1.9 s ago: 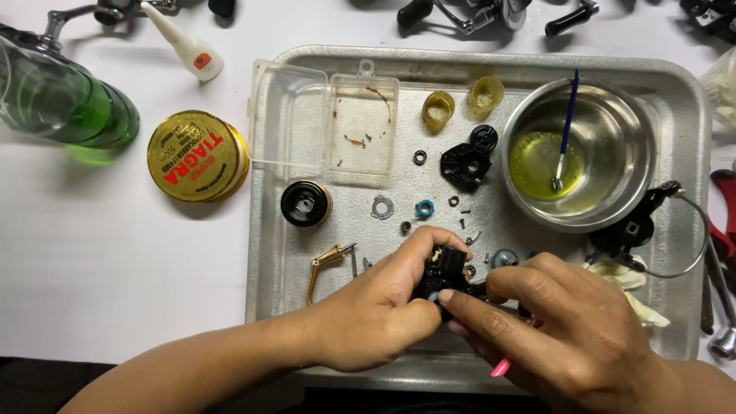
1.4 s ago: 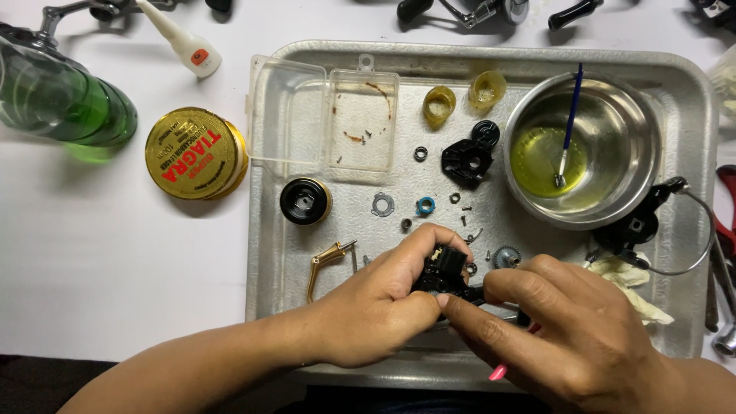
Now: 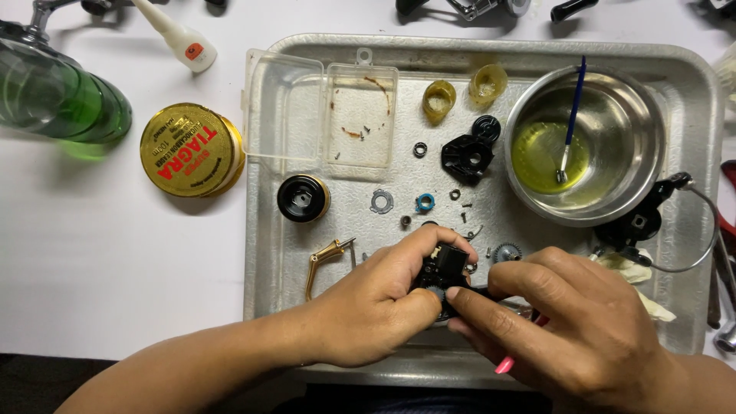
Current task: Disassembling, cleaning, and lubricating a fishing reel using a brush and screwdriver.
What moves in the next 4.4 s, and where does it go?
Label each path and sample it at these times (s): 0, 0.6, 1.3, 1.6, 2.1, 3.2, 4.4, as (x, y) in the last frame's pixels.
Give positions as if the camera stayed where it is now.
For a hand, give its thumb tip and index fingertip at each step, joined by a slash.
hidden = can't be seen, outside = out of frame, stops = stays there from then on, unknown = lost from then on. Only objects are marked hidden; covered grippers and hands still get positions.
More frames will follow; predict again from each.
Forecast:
black fishing reel body: (446, 276) (446, 279) (452, 274) (467, 281) (488, 284) stops
pink-handled brush: (521, 344) (508, 343) (524, 348) (570, 359) (714, 278) (614, 342) (608, 358)
left hand: (430, 295)/(471, 259) (428, 296)/(472, 263) (449, 290)/(480, 261) (454, 277)/(485, 251) (456, 288)/(484, 251) (459, 283)/(488, 256) (462, 286)/(491, 256)
right hand: (459, 323)/(456, 288) (478, 312)/(449, 293) (486, 309)/(455, 289) (501, 326)/(488, 293) outside (544, 326)/(568, 334) (533, 348)/(560, 348)

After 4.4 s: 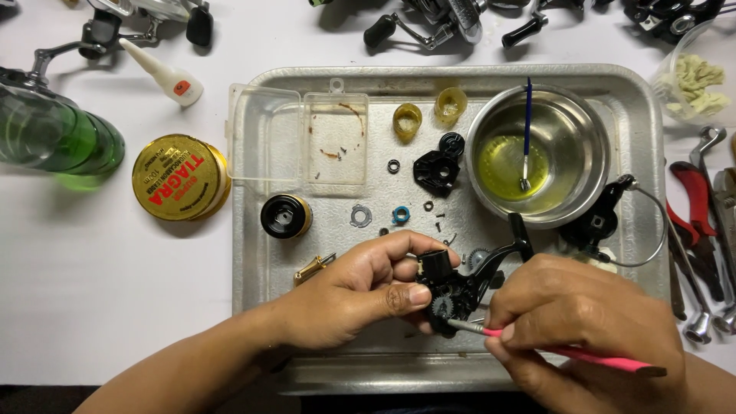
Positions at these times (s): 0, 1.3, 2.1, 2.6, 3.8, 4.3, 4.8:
pink-handled brush: (550, 347) (577, 319) (553, 331) (559, 335) (565, 330) (572, 340) (576, 340)
right hand: (487, 344)/(509, 342) (510, 312)/(538, 309) (493, 338)/(512, 332) (497, 326)/(539, 331) (499, 314)/(530, 318) (502, 321)/(540, 339) (509, 323)/(537, 324)

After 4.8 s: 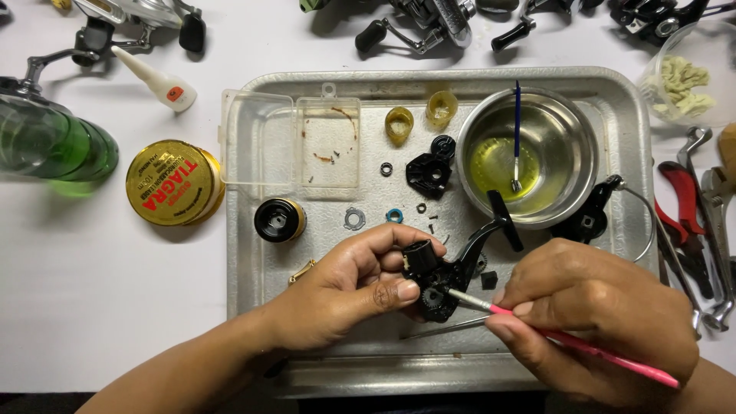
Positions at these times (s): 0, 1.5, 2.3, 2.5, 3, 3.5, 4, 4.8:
black fishing reel body: (444, 277) (429, 288) (387, 246) (384, 245) (343, 229) (332, 297) (342, 301) (411, 316)
pink-handled brush: (558, 336) (484, 100) (344, 121) stops
left hand: (415, 287)/(442, 254) (406, 293)/(430, 260) (369, 257)/(392, 216) (363, 252)/(390, 213) (316, 255)/(338, 196) (305, 327)/(312, 269) (318, 329)/(325, 277) (394, 345)/(400, 291)
right hand: (497, 320)/(523, 321) (477, 143)/(427, 72) (347, 128)/(342, 101) (366, 115)/(365, 82) (546, 229)/(538, 204) (386, 273)/(389, 269) (389, 257)/(404, 283) (475, 327)/(465, 310)

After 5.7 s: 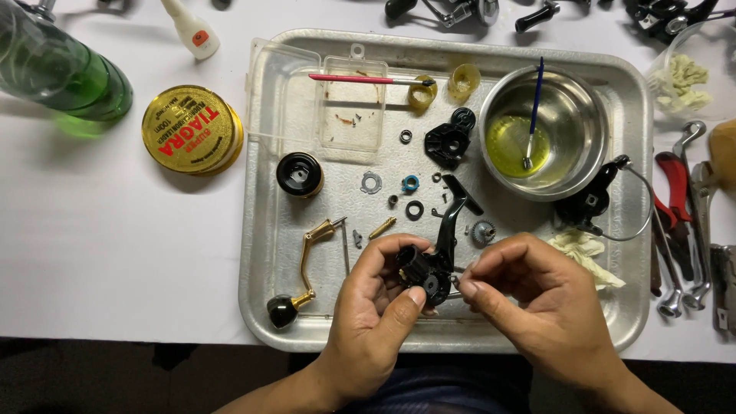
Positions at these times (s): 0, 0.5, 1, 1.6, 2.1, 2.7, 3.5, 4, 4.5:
black fishing reel body: (434, 267) (434, 269) (433, 271) (434, 270) (440, 274) (440, 276) (406, 273) (361, 263) (368, 262)
small metal slider block: hidden (452, 273) (446, 273) (442, 274) (448, 279) (445, 281) (409, 282) (364, 271) (371, 270)
left hand: (422, 291)/(426, 248) (425, 296)/(429, 251) (433, 301)/(430, 253) (427, 297)/(427, 253) (425, 299)/(431, 254) (428, 301)/(436, 258) (404, 290)/(403, 248) (368, 275)/(357, 241) (372, 273)/(363, 241)
right hand: (465, 290)/(476, 276) (456, 280)/(475, 277) (451, 284)/(463, 282) (455, 290)/(462, 286) (457, 287)/(464, 278) (456, 286)/(455, 277) (464, 300)/(472, 292) (539, 285)/(550, 268) (530, 266)/(535, 256)

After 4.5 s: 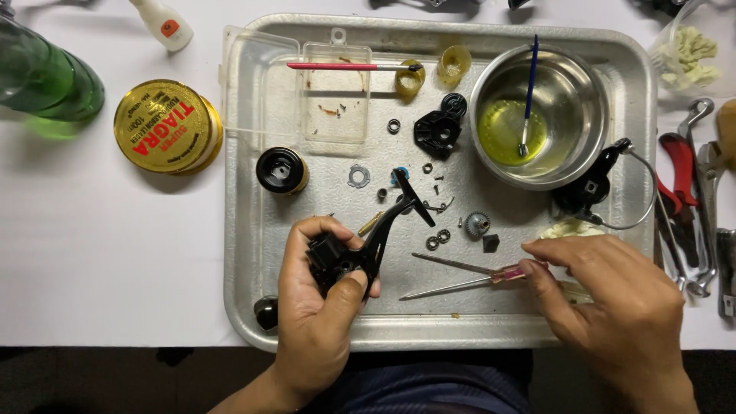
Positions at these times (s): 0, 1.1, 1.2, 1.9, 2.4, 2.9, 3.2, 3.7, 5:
black fishing reel body: (354, 261) (352, 264) (353, 265) (352, 268) (381, 271) (381, 272) (381, 272) (388, 276) (381, 267)
small metal slider block: (358, 269) (356, 273) (356, 274) (355, 279) (385, 285) hidden hidden hidden (384, 276)
left hand: (359, 273)/(348, 240) (328, 278)/(349, 243) (329, 278)/(349, 243) (326, 280)/(355, 244) (365, 285)/(381, 253) (370, 288)/(385, 249) (371, 288)/(388, 250) (385, 292)/(398, 257) (374, 283)/(375, 240)
right hand: (526, 259)/(531, 249) (439, 215)/(451, 210) (434, 214)/(448, 209) (430, 263)/(434, 264) (468, 291)/(467, 286) (412, 287)/(406, 277) (415, 286)/(405, 274) (417, 287)/(411, 280) (512, 283)/(513, 263)

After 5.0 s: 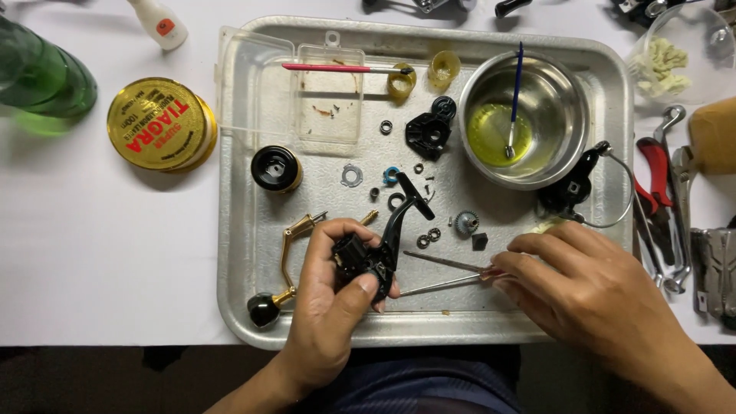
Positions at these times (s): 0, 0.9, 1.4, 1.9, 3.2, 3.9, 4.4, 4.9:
black fishing reel body: (375, 262) (371, 264) (368, 265) (369, 266) (370, 263) (364, 260) (361, 257) (360, 254)
long screwdriver with red and clear handle: (483, 270) (503, 277) (537, 285) (533, 306) (521, 307) (536, 287) (528, 288) (523, 276)
short screwdriver with pink handle: (471, 279) (471, 297) stops
left hand: (369, 277)/(369, 236) (381, 291)/(368, 244) (380, 290)/(368, 245) (377, 286)/(368, 245) (379, 284)/(370, 246) (372, 280)/(363, 244) (368, 278)/(361, 244) (368, 275)/(357, 239)
right hand: (501, 279)/(502, 260) (523, 289)/(526, 267) (557, 287)/(563, 284) (592, 316)/(593, 300) (598, 350)/(576, 319) (604, 337)/(613, 277) (596, 305)/(603, 279) (589, 309)/(598, 250)

